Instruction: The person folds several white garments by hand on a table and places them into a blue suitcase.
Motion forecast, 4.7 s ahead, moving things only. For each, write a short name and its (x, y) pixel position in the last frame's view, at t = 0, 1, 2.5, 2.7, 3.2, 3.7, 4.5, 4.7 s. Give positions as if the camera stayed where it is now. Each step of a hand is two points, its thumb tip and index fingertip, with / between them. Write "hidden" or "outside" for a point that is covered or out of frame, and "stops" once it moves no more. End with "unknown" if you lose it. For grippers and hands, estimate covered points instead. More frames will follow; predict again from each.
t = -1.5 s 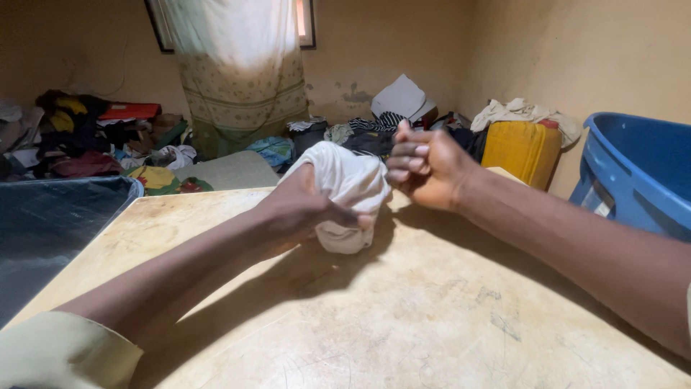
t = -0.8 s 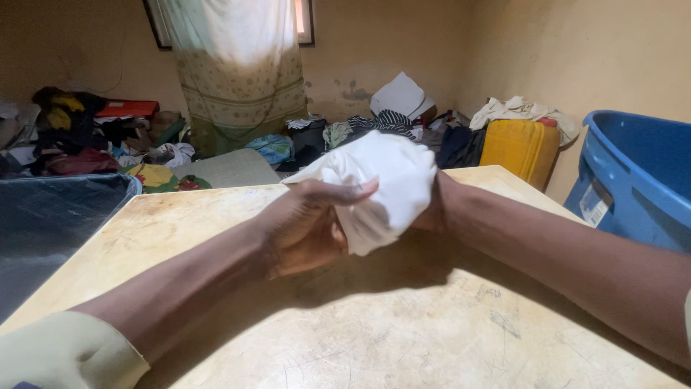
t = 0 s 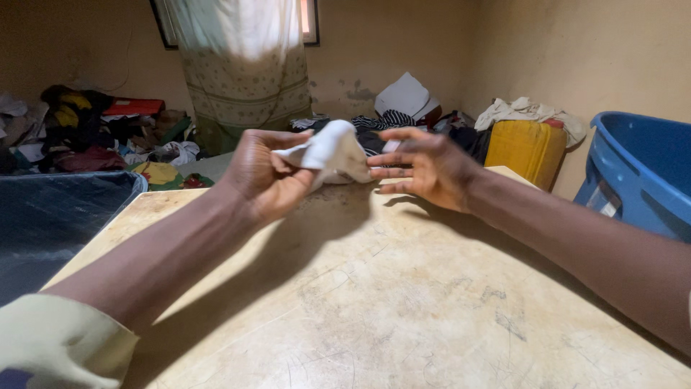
white printed T-shirt: (333, 155) (322, 147) (326, 148) (338, 146) (347, 137) (340, 148) (333, 271) (336, 258)
left hand: (304, 136)/(320, 142) (247, 196)/(241, 169) (277, 171)/(245, 174) (245, 190)/(245, 168) (246, 153)/(274, 134) (225, 141)/(247, 142) (361, 209)/(341, 168) (361, 177)/(367, 212)
right hand: (395, 150)/(381, 136) (427, 135)/(430, 132) (427, 156)/(428, 143) (459, 123)/(454, 120) (465, 121)/(446, 120) (454, 110)/(447, 123) (381, 185)/(387, 165) (392, 154)/(393, 140)

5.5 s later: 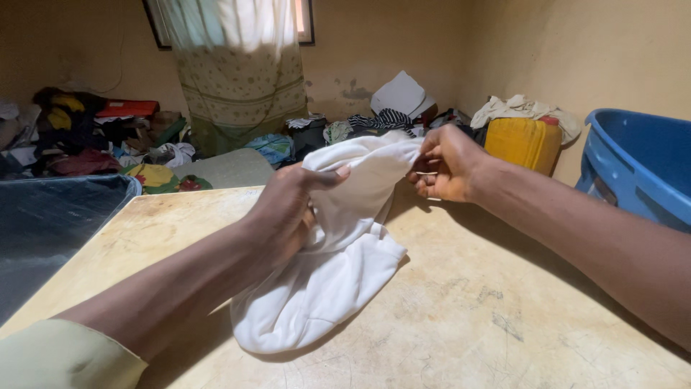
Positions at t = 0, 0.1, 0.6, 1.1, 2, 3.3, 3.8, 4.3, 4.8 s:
white printed T-shirt: (335, 246) (334, 246) (333, 248) (330, 250) (340, 158) (320, 227) (341, 245) (314, 233) (305, 213)
left hand: (342, 179)/(346, 175) (341, 169)/(340, 155) (351, 201)/(329, 155) (365, 196)/(349, 157) (202, 147)/(207, 141) (145, 174)/(143, 165) (338, 229)/(309, 194) (254, 231)/(273, 191) (224, 208)/(221, 180)
right hand: (422, 148)/(415, 156) (424, 153)/(424, 156) (373, 181)/(357, 165) (368, 184)/(359, 174) (483, 131)/(471, 139) (374, 264)/(369, 286) (432, 184)/(422, 175) (405, 247)/(432, 235) (424, 235)/(423, 214)

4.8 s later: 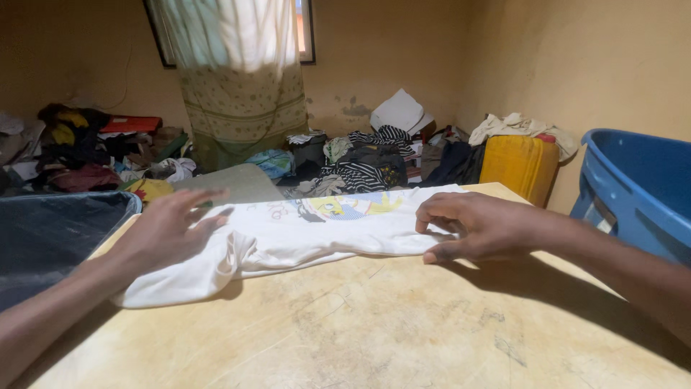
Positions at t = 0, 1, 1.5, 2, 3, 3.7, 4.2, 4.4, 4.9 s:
white printed T-shirt: (308, 229) (301, 244) (298, 231) (315, 221) (339, 253) (346, 245) (342, 244) (316, 248) (339, 253)
left hand: (228, 224)/(225, 196) (163, 311)/(173, 292) (118, 212)/(141, 207) (184, 202)/(204, 195) (175, 213)/(174, 223) (182, 213)/(187, 238) (184, 215)/(186, 198) (185, 212)/(188, 193) (180, 220)/(183, 205)
right hand: (426, 253)/(424, 231) (475, 234)/(470, 238) (499, 188)/(496, 186) (425, 181)/(424, 187) (487, 232)/(492, 236) (525, 233)/(516, 229) (439, 209)/(437, 187) (310, 228)/(317, 199) (277, 202)/(267, 200)

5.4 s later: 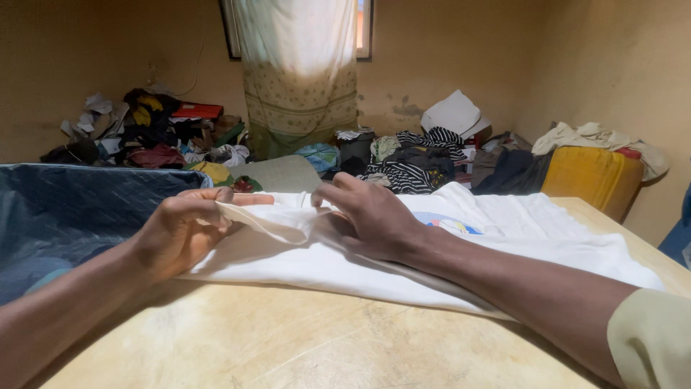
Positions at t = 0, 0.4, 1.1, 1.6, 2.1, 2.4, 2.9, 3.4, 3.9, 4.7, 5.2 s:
white printed T-shirt: (416, 254) (428, 240) (423, 257) (414, 254) (401, 272) (385, 274) (377, 268) (384, 274) (385, 229) (394, 250) (376, 250)
left hand: (220, 225)/(263, 208) (223, 222)/(216, 213) (221, 209)/(214, 221) (326, 222)/(320, 200) (306, 249)/(291, 207) (260, 219)/(243, 216) (229, 198)/(227, 193) (264, 182)/(263, 188) (232, 165)/(235, 149) (219, 232)/(223, 228) (224, 221)/(223, 216)
right hand: (328, 227)/(319, 206) (296, 246)/(317, 232) (331, 239)/(339, 249) (474, 249)/(460, 220) (502, 277)/(493, 227) (508, 267)/(504, 244) (533, 202)/(525, 191) (533, 185)/(533, 188) (551, 149)/(546, 144) (600, 242)/(604, 243) (360, 218)/(360, 210)

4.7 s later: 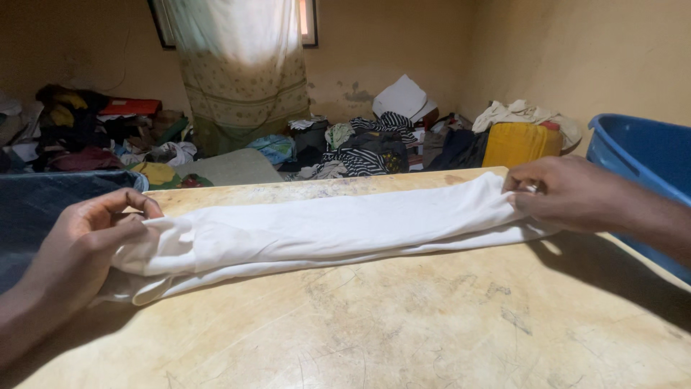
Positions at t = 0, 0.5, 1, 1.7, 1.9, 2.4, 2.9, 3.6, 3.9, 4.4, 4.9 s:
white printed T-shirt: (335, 229) (317, 230) (316, 229) (332, 222) (337, 219) (348, 225) (352, 228) (381, 220) (384, 220) (382, 220) (392, 224)
left hand: (148, 230)/(153, 225) (150, 216)/(148, 211) (137, 183)/(131, 184) (162, 228)/(136, 236) (181, 190)/(171, 183) (293, 221)/(295, 151) (288, 197)/(275, 198) (277, 205)/(281, 219) (279, 198)/(285, 217) (272, 173)/(285, 185) (331, 265)/(350, 240)
right hand: (511, 202)/(516, 202) (295, 199)/(297, 193) (240, 203)/(244, 199) (197, 259)/(201, 253) (194, 220)/(199, 228) (323, 175)/(307, 171) (329, 181)/(310, 176) (302, 212)/(317, 219) (302, 216)/(301, 201) (316, 221)/(325, 212) (336, 183)/(335, 177)

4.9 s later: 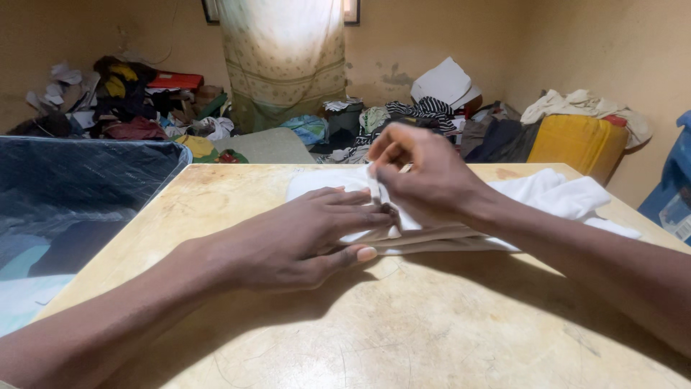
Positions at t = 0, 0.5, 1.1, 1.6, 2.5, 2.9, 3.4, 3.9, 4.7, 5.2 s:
white printed T-shirt: (437, 218) (424, 222) (408, 218) (408, 216) (426, 225) (435, 216) (453, 219) (438, 213) (431, 227) (426, 224)
left hand: (371, 257)/(391, 232) (320, 182)/(306, 164) (313, 182)/(310, 186) (306, 188)/(294, 178) (328, 222)/(294, 130) (384, 255)/(393, 173) (361, 263)/(429, 227) (340, 230)/(392, 185) (422, 200)/(416, 194) (412, 193)/(400, 179)
right hand: (380, 170)/(378, 164) (362, 200)/(362, 177) (343, 202)/(338, 181) (340, 210)/(332, 195) (350, 233)/(352, 224) (403, 160)/(393, 179) (413, 179)/(421, 192) (429, 223)/(421, 208) (453, 189)/(442, 192) (440, 206)/(445, 196)

